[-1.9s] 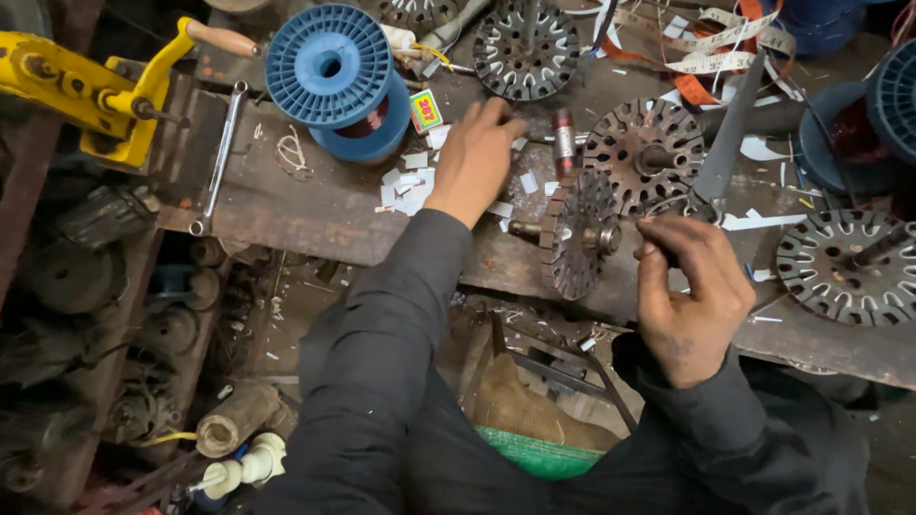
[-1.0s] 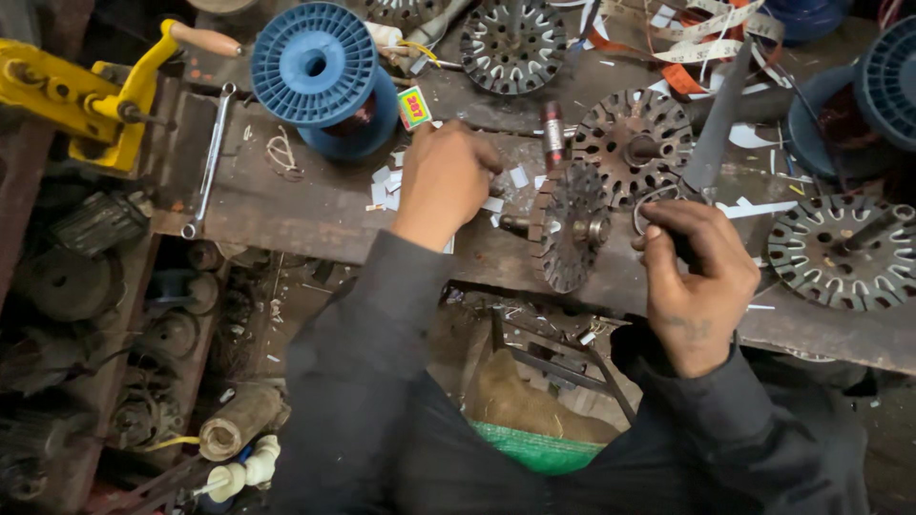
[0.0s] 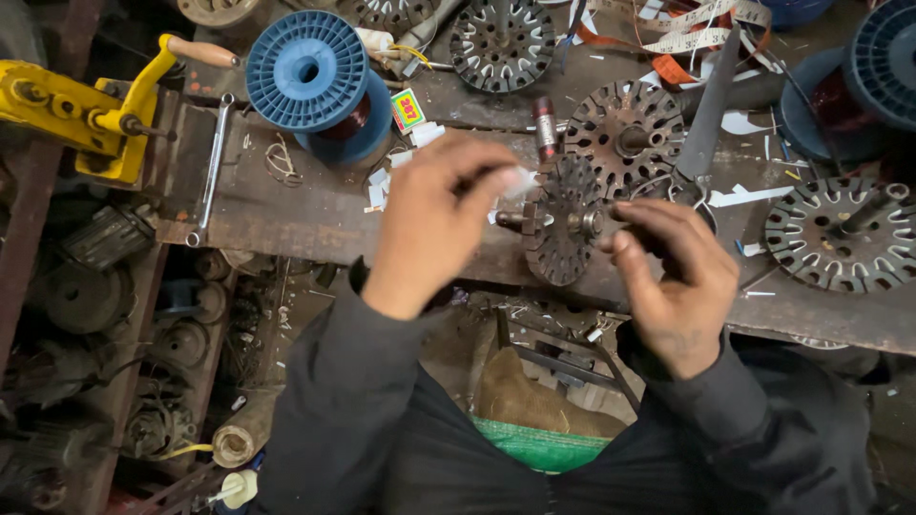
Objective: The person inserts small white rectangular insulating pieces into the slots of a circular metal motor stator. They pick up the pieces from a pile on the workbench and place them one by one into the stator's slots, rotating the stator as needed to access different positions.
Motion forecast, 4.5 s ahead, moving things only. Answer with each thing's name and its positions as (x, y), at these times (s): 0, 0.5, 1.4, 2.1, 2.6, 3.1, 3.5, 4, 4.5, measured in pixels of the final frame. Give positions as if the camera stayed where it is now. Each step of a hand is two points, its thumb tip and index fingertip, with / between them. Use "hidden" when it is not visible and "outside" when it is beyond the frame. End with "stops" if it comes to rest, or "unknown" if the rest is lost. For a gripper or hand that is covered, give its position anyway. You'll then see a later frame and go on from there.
small white insulating piece: (518, 182) (598, 242) (565, 245) (551, 237) (549, 240) (548, 233) hidden hidden hidden
left hand: (509, 184)/(509, 171) (585, 236)/(598, 213) (526, 259)/(526, 244) (532, 243)/(537, 231) (527, 243)/(536, 227) (526, 243)/(536, 229) (476, 197)/(471, 184) (427, 143)/(436, 132) (433, 131)/(436, 133)
right hand: (620, 238)/(623, 212) (608, 257)/(627, 230) (579, 252)/(580, 231) (560, 246)/(561, 224) (561, 248)/(562, 231) (572, 260)/(555, 233) (579, 248)/(569, 220) (595, 236)/(583, 212) (655, 209)/(646, 194)

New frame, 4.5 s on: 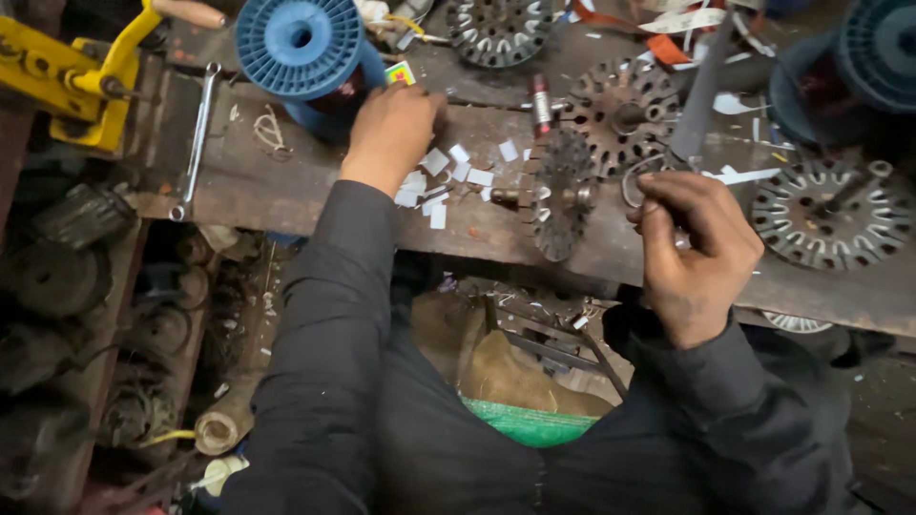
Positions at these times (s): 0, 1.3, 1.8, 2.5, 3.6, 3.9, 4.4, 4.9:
small white insulating piece: hidden (558, 271) (551, 279) (542, 239) (551, 238) (550, 239) (554, 241) (559, 229)
left hand: (427, 117)/(430, 119) (543, 276)/(540, 257) (533, 281)/(535, 269) (527, 248)/(521, 225) (527, 247)/(527, 226) (521, 243)/(531, 233) (519, 242)/(532, 233) (530, 240)/(536, 222)
right hand: (655, 202)/(647, 186) (570, 290)/(581, 268) (571, 296)/(574, 260) (563, 266)/(556, 237) (566, 248)/(564, 224) (578, 257)/(563, 234) (565, 249)/(567, 232) (538, 264)/(570, 225)

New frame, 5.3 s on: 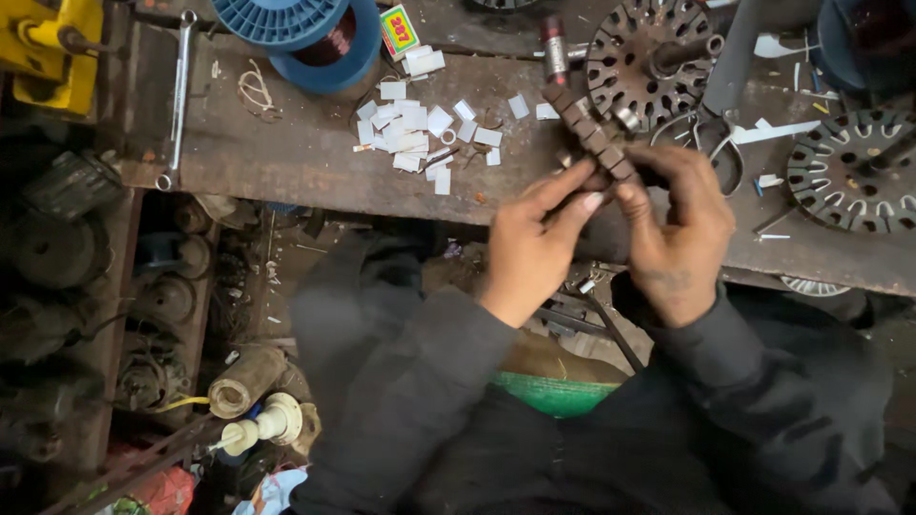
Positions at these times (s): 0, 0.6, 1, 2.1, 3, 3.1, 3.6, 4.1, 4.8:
slotted metal stator with shaft: (595, 143) (646, 111) (645, 111) (613, 128) (570, 145) (574, 153) (568, 158) (579, 152) (579, 152)
small white insulating piece: (603, 143) (659, 108) (652, 110) hidden (560, 140) (561, 151) (563, 140) stops
small white insulating piece: (611, 166) (669, 129) (662, 131) hidden (568, 163) (570, 174) (564, 164) stops
left hand: (592, 200)/(588, 162) (659, 151)/(651, 123) (649, 146)/(641, 125) (594, 155)/(593, 147) (537, 182)/(552, 173) (538, 185)/(548, 170) (527, 156)/(542, 168) (428, 73)/(427, 45) (425, 81)/(420, 55)
right hand: (620, 180)/(639, 159) (689, 151)/(696, 139) (680, 154)/(693, 141) (612, 187)/(643, 147) (586, 148)/(601, 109) (588, 149)/(609, 117) (587, 154)/(614, 132) (627, 204)/(668, 148) (634, 197)/(650, 166)

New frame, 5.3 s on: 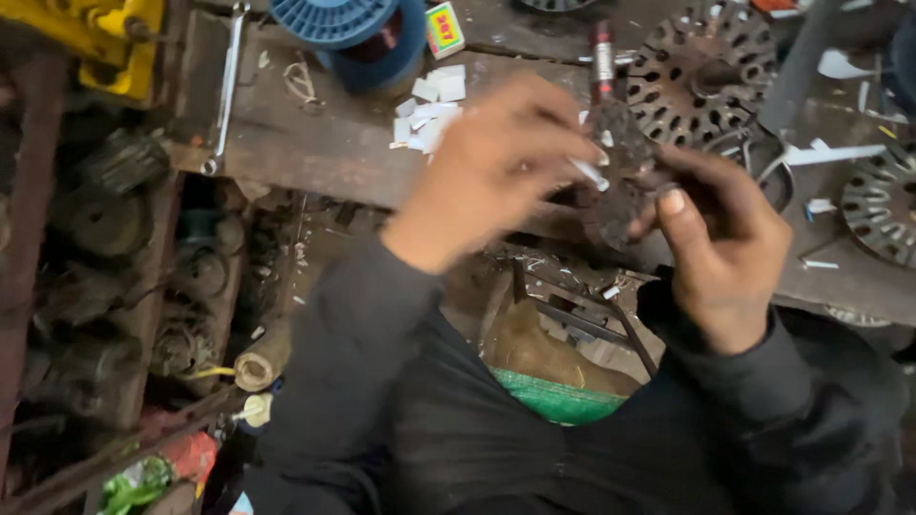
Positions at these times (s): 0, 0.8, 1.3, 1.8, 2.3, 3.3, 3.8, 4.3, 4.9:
slotted metal stator with shaft: (618, 175) (618, 175) (618, 175) (602, 169) (588, 160) (581, 166) (578, 165) (581, 162) (586, 158)
small white insulating piece: (593, 154) (593, 154) (593, 154) (597, 154) (581, 141) (576, 144) (573, 145) (576, 142) (578, 136)
small white insulating piece: (594, 179) (594, 179) (594, 179) (599, 178) (582, 163) (577, 168) (574, 169) (576, 166) (581, 158)
small white insulating piece: (590, 173) (664, 231) (615, 271) (608, 202) (586, 185) (577, 189) (577, 189) (579, 190) (585, 181)
left hand: (571, 175)/(583, 153) (639, 219)/(650, 204) (591, 268)/(597, 251) (569, 217)/(567, 199) (562, 204)/(569, 193) (557, 204)/(565, 189) (551, 198)/(565, 186) (554, 188)/(570, 183) (578, 210)/(576, 192)
right hand: (669, 202)/(669, 169) (651, 235)/(683, 203) (618, 280)/(626, 249) (617, 211)/(619, 191) (611, 205)/(611, 158) (606, 213)/(592, 182) (592, 198)/(594, 180) (602, 192)/(602, 178) (610, 202)/(605, 177)

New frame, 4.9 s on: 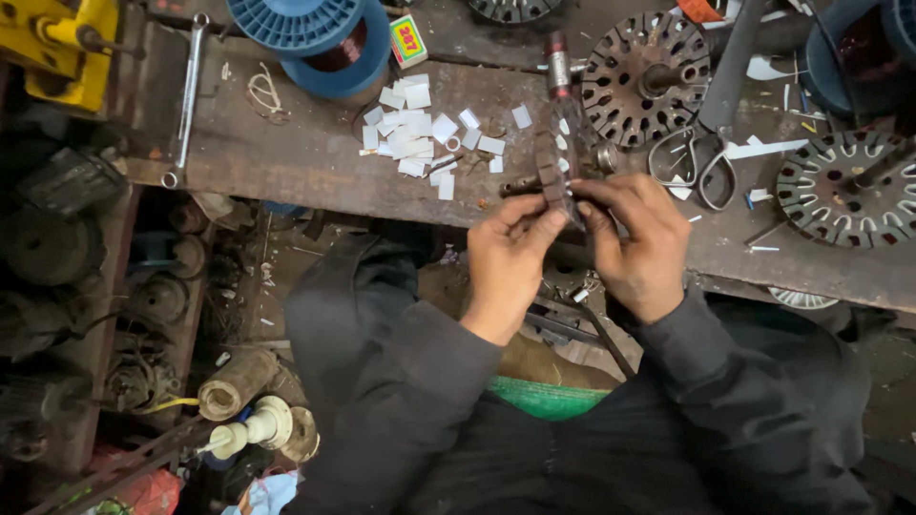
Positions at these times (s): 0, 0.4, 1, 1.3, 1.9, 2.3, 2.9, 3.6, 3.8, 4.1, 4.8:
slotted metal stator with shaft: (568, 164) (570, 157) (577, 147) stops
small white insulating piece: (561, 143) (569, 133) (567, 119) (559, 118) stops
small white insulating piece: (564, 164) (571, 155) (570, 140) (561, 140) stops
small white insulating piece: (570, 187) (572, 179) (576, 164) (567, 165) stops
small white insulating piece: hidden hidden hidden hidden hidden hidden hidden hidden hidden (425, 124) (579, 246)
left hand: (560, 216)/(557, 198) (570, 207)/(562, 185) (454, 100)/(461, 73) (443, 116)/(453, 88) (403, 103)/(398, 73) (409, 172)/(411, 141) (382, 151)/(397, 134) (397, 137)/(391, 120) (389, 141)/(396, 113) (426, 130)/(420, 114) (563, 248)/(572, 228)
right hand: (592, 207)/(587, 183) (606, 213)/(589, 174) (624, 182)/(625, 153) (629, 176)/(629, 158) (641, 168)/(638, 148) (660, 162)/(656, 150) (661, 166)/(656, 157) (665, 170)/(661, 154) (667, 171)/(662, 154) (652, 179)/(653, 156) (598, 259)/(602, 232)

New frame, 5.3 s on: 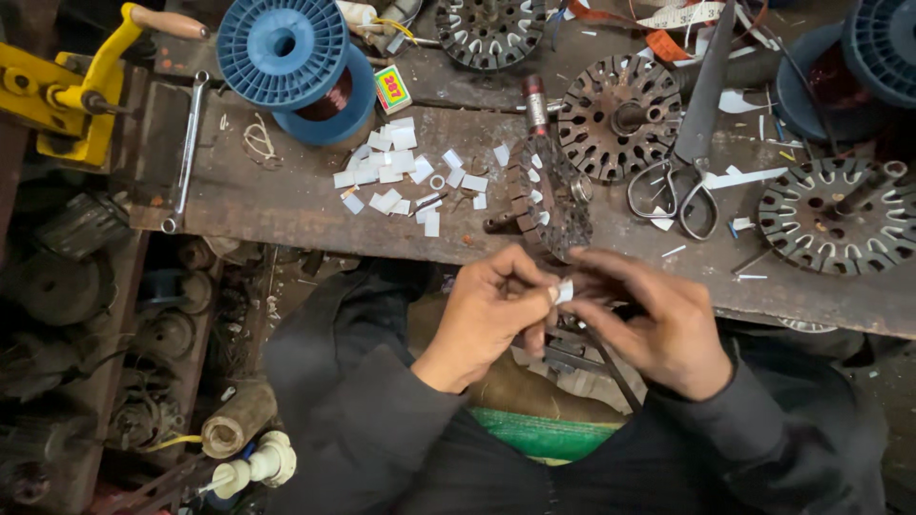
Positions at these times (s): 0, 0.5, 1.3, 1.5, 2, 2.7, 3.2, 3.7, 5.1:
slotted metal stator with shaft: (550, 199) (550, 198) (549, 197) (549, 201) (546, 199) (626, 168) (617, 175) (589, 183) (555, 186)
small white insulating piece: (537, 196) (536, 186) (541, 171) (540, 176) (539, 173) hidden hidden hidden hidden
small white insulating piece: (544, 217) (544, 208) (540, 191) (538, 196) (539, 194) (626, 156) (617, 166) hidden hidden
small white insulating piece: (563, 292) (559, 222) (556, 215) (550, 219) (545, 215) (646, 178) (633, 189) hidden hidden
left hand: (553, 293)/(550, 289) (563, 246)/(542, 222) (524, 224)/(534, 217) (521, 224)/(533, 214) (518, 213)/(529, 212) (625, 197)/(630, 169) (619, 189)/(614, 179) (570, 203)/(570, 192) (455, 156)/(470, 131)
right hand: (577, 308)/(577, 266) (572, 227)/(576, 213) (576, 223)/(568, 200) (570, 227)/(558, 209) (563, 246)/(559, 211) (661, 206)/(679, 182) (639, 217)/(660, 183) (586, 233)/(613, 194) (607, 216)/(634, 180)

